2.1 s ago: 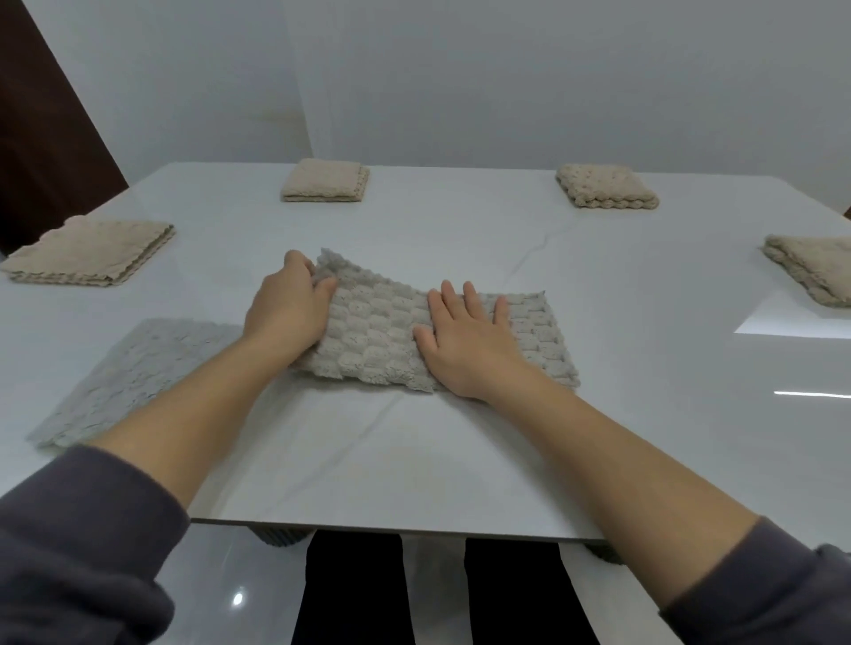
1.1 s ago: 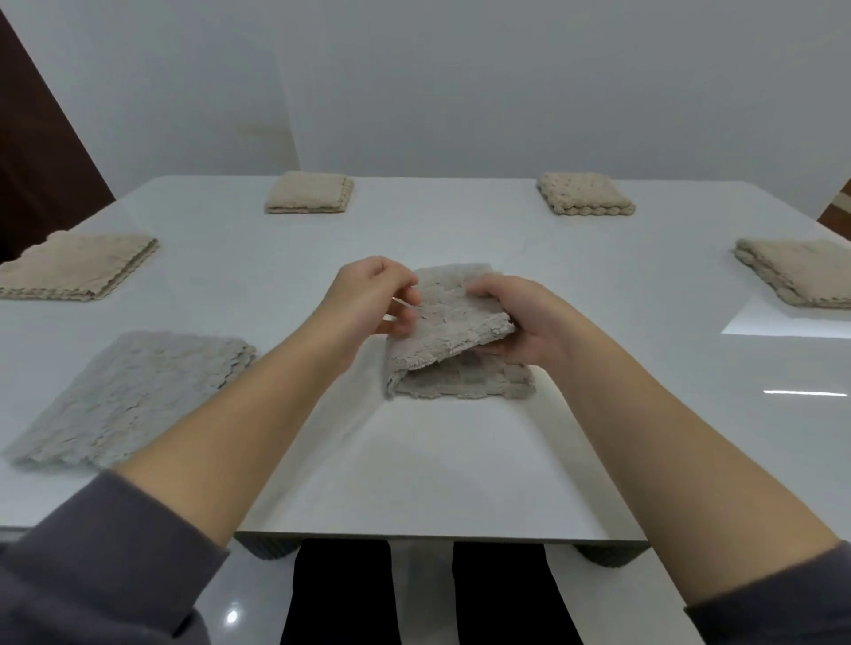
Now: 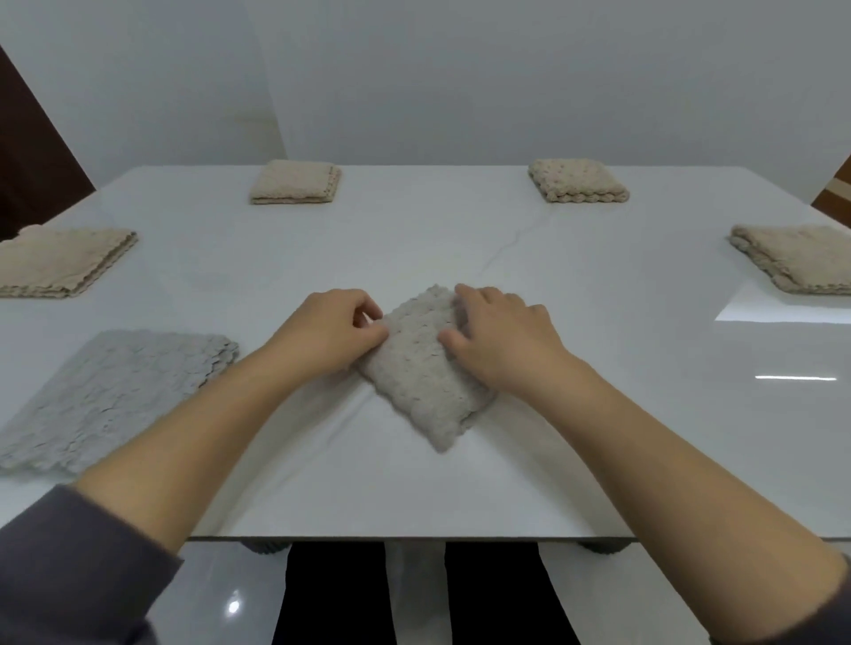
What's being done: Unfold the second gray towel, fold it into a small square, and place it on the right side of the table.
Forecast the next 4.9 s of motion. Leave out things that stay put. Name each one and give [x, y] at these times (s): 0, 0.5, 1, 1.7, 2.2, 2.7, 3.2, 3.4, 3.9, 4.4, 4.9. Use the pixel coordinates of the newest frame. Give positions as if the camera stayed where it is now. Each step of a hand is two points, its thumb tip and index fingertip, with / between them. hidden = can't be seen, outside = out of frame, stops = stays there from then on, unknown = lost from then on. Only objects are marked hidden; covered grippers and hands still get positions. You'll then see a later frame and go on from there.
gray textured towel: [428, 364] [417, 356] [419, 344] [417, 339] [414, 341] [385, 362] [380, 340] [407, 350] [433, 325] [439, 309] [444, 303]
left hand: [387, 322]/[384, 318] [374, 356]/[356, 361] [424, 297]/[414, 262] [421, 305]/[409, 273] [416, 305]/[397, 289] [429, 308]/[415, 284] [389, 276]/[382, 269] [357, 322]/[372, 302] [399, 300]/[391, 286] [386, 292]/[397, 251] [395, 283]/[401, 241]
right hand: [445, 320]/[458, 285] [422, 321]/[432, 285] [469, 282]/[463, 268] [458, 353]/[451, 326] [470, 353]/[468, 331] [446, 294]/[439, 268] [419, 341]/[421, 344] [449, 305]/[443, 306] [463, 299]/[460, 298] [462, 275]/[457, 247] [471, 262]/[463, 231]

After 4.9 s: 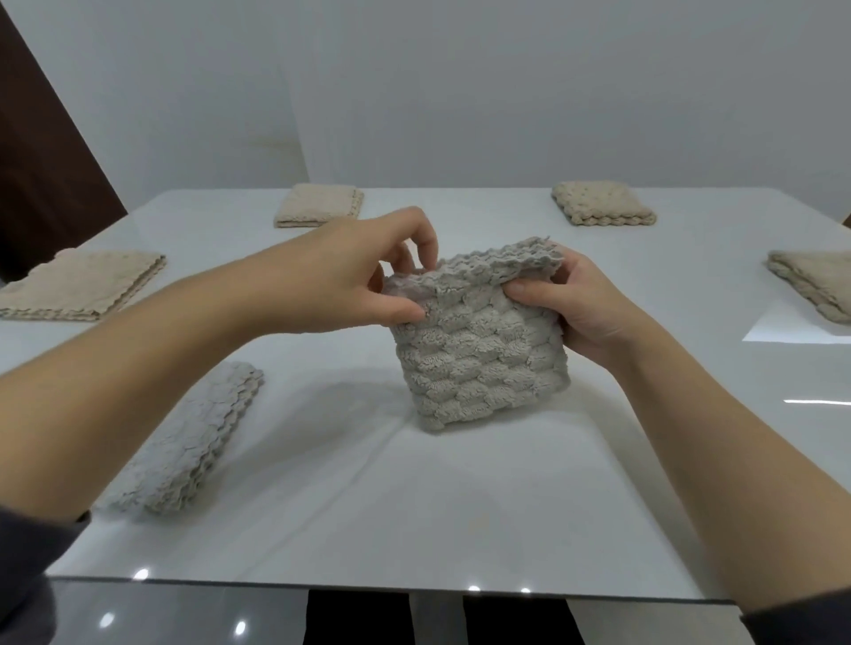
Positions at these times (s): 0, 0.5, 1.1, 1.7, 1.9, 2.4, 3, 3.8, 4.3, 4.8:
gray textured towel: [479, 336] [486, 346] [464, 368] [445, 370] [445, 371] [446, 370] [461, 413] [524, 424] [609, 430] [739, 450]
left hand: [430, 317]/[437, 274] [423, 355]/[413, 345] [403, 309]/[385, 299] [429, 344]/[419, 304] [430, 349]/[419, 308] [429, 349]/[414, 307] [426, 370]/[418, 350] [492, 408]/[480, 344] [594, 430]/[551, 369] [729, 450]/[670, 381]
right hand: [507, 294]/[497, 261] [501, 296]/[497, 269] [486, 310]/[486, 316] [448, 350]/[458, 311] [453, 347]/[460, 308] [454, 346]/[463, 306] [477, 382]/[469, 333] [531, 401]/[526, 352] [618, 419]/[599, 362] [759, 439]/[719, 379]

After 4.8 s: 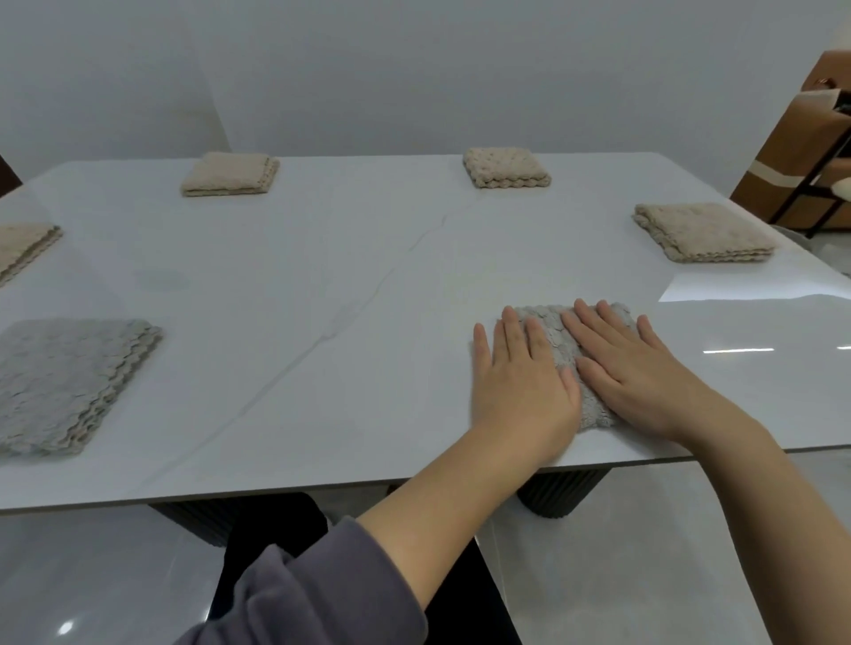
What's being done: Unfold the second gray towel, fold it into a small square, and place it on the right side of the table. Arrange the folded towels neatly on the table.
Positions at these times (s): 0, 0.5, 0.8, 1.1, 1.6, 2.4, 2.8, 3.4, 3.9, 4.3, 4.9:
left hand: [560, 361]/[524, 312] [338, 340]/[333, 294] [278, 347]/[275, 304] [277, 347]/[278, 304] [279, 349]/[276, 305] [285, 367]/[283, 334] [108, 342]/[122, 299] [18, 381]/[60, 339] [22, 384]/[59, 342] outside/[43, 330] [31, 425]/[107, 412]
right hand: [580, 350]/[563, 308] [408, 346]/[407, 297] [320, 333]/[329, 288] [317, 338]/[326, 299] [315, 342]/[329, 301] [323, 351]/[341, 319] [170, 331]/[207, 304] [68, 357]/[125, 321] [87, 367]/[131, 321] [98, 317]/[147, 300] [55, 340]/[53, 341]

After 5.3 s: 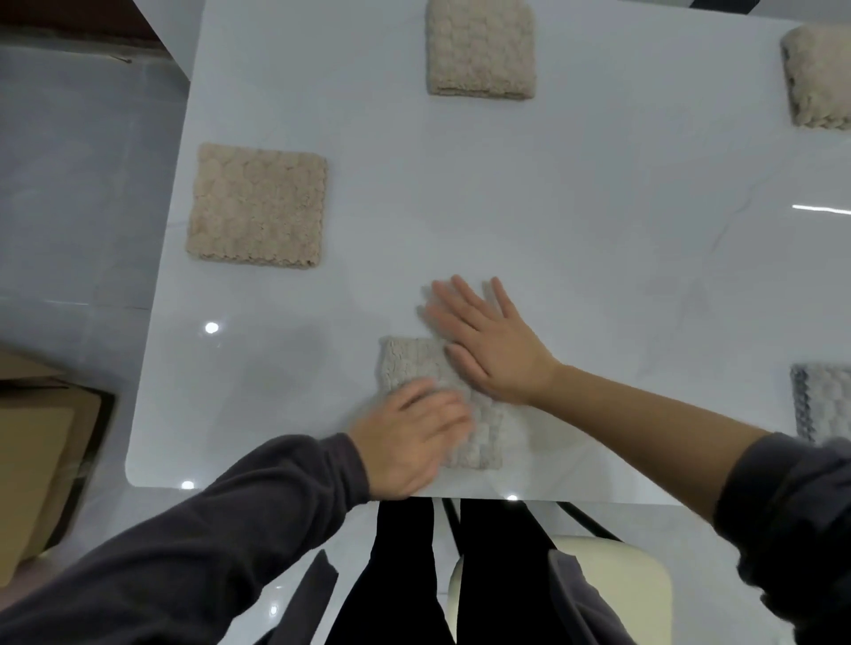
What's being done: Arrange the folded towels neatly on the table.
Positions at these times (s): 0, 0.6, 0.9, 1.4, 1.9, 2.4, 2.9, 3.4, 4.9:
left hand: [435, 446]/[469, 410] [450, 406]/[443, 345] [558, 412]/[548, 349] [692, 390]/[670, 334] [781, 372]/[751, 322] outside/[828, 376] [830, 425]/[800, 379] [842, 426]/[814, 375] outside
right hand: [451, 340]/[436, 298] [488, 386]/[498, 333] [595, 379]/[588, 331] [744, 356]/[717, 311] [835, 347]/[795, 301] outside outside outside/[848, 384] [850, 398]/[804, 376]

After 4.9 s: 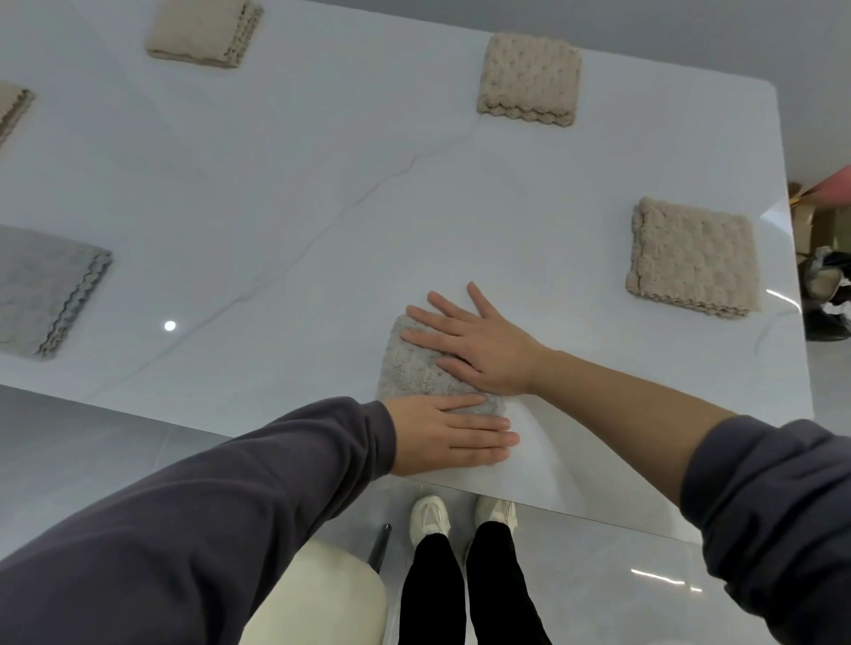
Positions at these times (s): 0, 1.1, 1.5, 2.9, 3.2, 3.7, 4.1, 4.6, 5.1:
left hand: [464, 441]/[503, 438] [422, 390]/[423, 337] [423, 391]/[421, 338] [725, 306]/[677, 273] [719, 277]/[654, 264] [729, 270]/[673, 258] [706, 267]/[653, 257] [707, 266]/[652, 258] [694, 218]/[678, 185]
right hand: [437, 352]/[406, 328] [463, 390]/[482, 345] [467, 394]/[479, 343] [749, 261]/[700, 237] [721, 234]/[678, 211] [725, 226]/[682, 210] [708, 235]/[663, 222] [711, 235]/[665, 221] [776, 276]/[761, 300]

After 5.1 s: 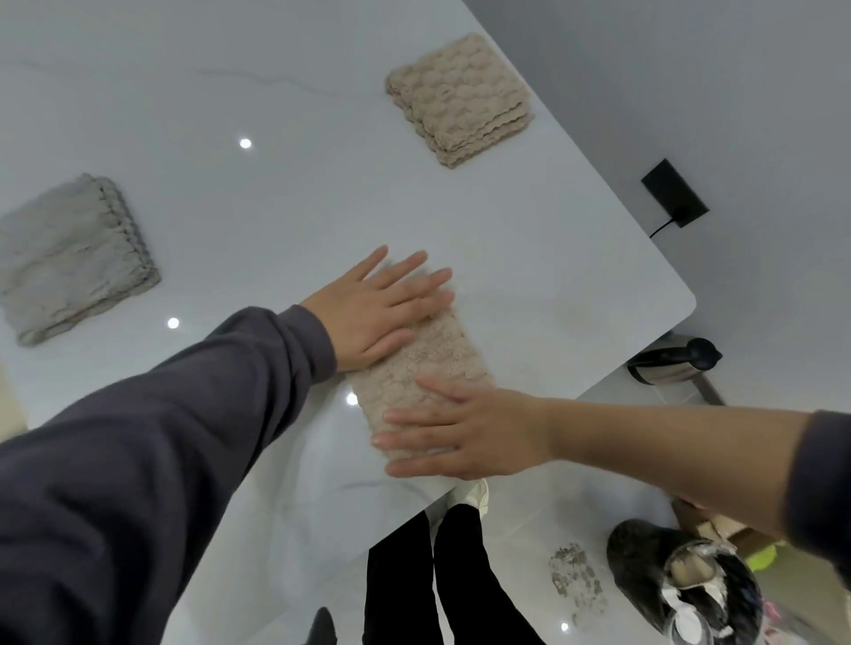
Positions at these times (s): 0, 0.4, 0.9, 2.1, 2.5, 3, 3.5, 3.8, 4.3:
left hand: [413, 326]/[445, 290] [417, 332]/[443, 297] [392, 346]/[390, 288] [613, 253]/[551, 227] [587, 187]/[535, 167] [541, 127]/[488, 124] [495, 110]/[457, 146] [485, 109]/[448, 144] [482, 107]/[443, 135]
right hand: [434, 449]/[388, 450] [427, 421]/[388, 436] [458, 399]/[423, 369] [632, 229]/[591, 210] [601, 143]/[561, 137] [538, 57]/[501, 64] [455, 68]/[413, 70] [449, 69]/[408, 80] [455, 88]/[414, 101]

